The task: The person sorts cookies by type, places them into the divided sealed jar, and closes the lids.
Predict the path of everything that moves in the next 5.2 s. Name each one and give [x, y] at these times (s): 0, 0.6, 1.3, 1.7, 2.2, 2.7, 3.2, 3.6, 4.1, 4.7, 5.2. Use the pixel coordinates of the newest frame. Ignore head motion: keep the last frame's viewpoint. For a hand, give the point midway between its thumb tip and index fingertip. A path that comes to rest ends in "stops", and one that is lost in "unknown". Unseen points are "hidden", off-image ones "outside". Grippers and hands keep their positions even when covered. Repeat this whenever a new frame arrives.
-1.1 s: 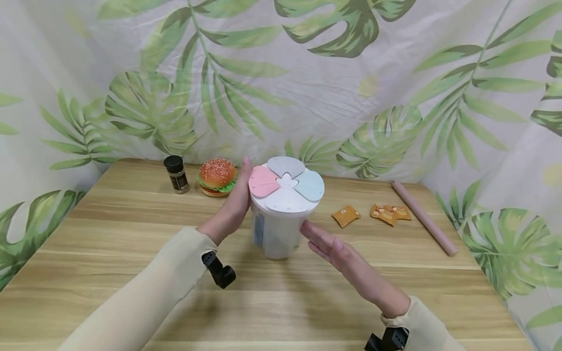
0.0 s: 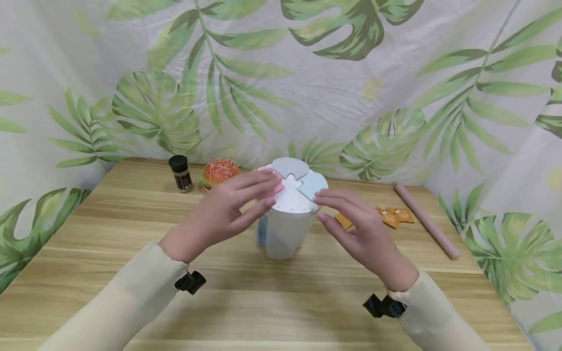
left hand: [267, 193] [268, 207] [269, 205] [271, 201] [272, 194] stops
right hand: [305, 211] [295, 210] [297, 206] [298, 197] [300, 185] [299, 182] [332, 175] [339, 202] [340, 213] [338, 212] [336, 206]

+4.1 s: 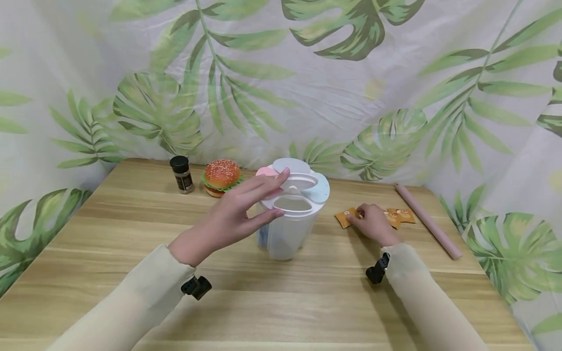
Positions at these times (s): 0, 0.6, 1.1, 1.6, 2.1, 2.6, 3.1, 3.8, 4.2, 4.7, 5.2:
orange cookie packet: [348, 217] [348, 216] [348, 213] [350, 209] [357, 176] [318, 172] [291, 187] [290, 202] [289, 205] hidden hidden
right hand: [341, 214] [339, 213] [337, 206] [338, 200] [352, 168] [321, 178] [295, 197] [289, 208] [289, 210] [291, 211] [330, 198]

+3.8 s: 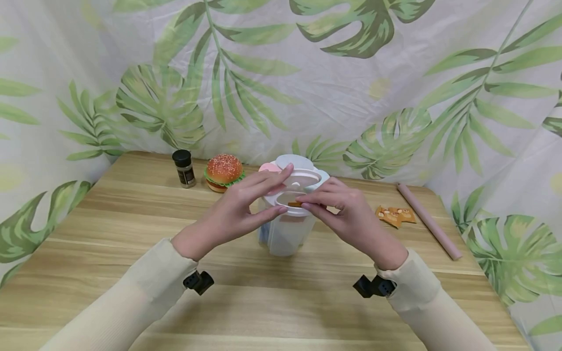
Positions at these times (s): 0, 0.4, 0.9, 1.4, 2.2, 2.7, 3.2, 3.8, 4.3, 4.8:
orange cookie packet: [389, 216] [389, 216] [389, 216] [386, 215] [383, 214] [383, 214] [384, 213] [385, 218] [376, 209] [363, 190]
right hand: [291, 206] [291, 207] [293, 209] [332, 197] [371, 207] [370, 211] [372, 209] [370, 211] [363, 200] [357, 181]

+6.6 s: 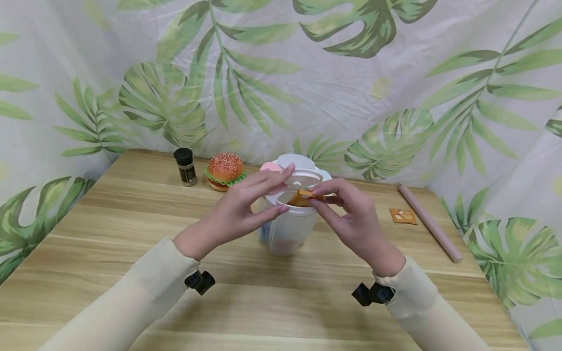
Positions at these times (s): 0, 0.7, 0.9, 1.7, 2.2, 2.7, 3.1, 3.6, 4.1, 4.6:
orange cookie packet: [403, 215] [403, 215] [403, 215] [403, 215] [403, 215] [398, 214] [398, 213] [397, 214] [400, 212] [387, 205]
right hand: [302, 201] [297, 208] [297, 209] [355, 176] [393, 207] [389, 199] [388, 198] [389, 217] [398, 208] [382, 197]

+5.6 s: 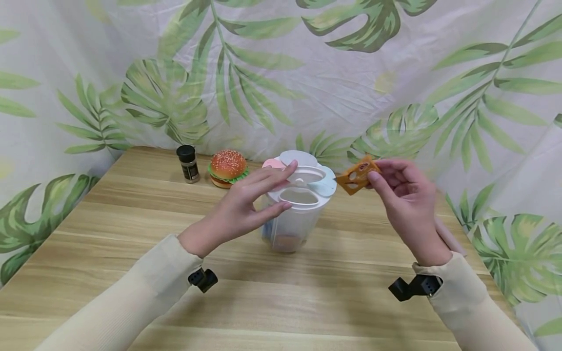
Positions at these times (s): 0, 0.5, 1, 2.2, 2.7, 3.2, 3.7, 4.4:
orange cookie packet: [357, 175] [320, 181] [301, 195] hidden hidden hidden hidden hidden
right hand: [360, 171] [324, 180] [300, 201] [302, 200] [312, 171] [307, 173] [307, 187] [304, 201]

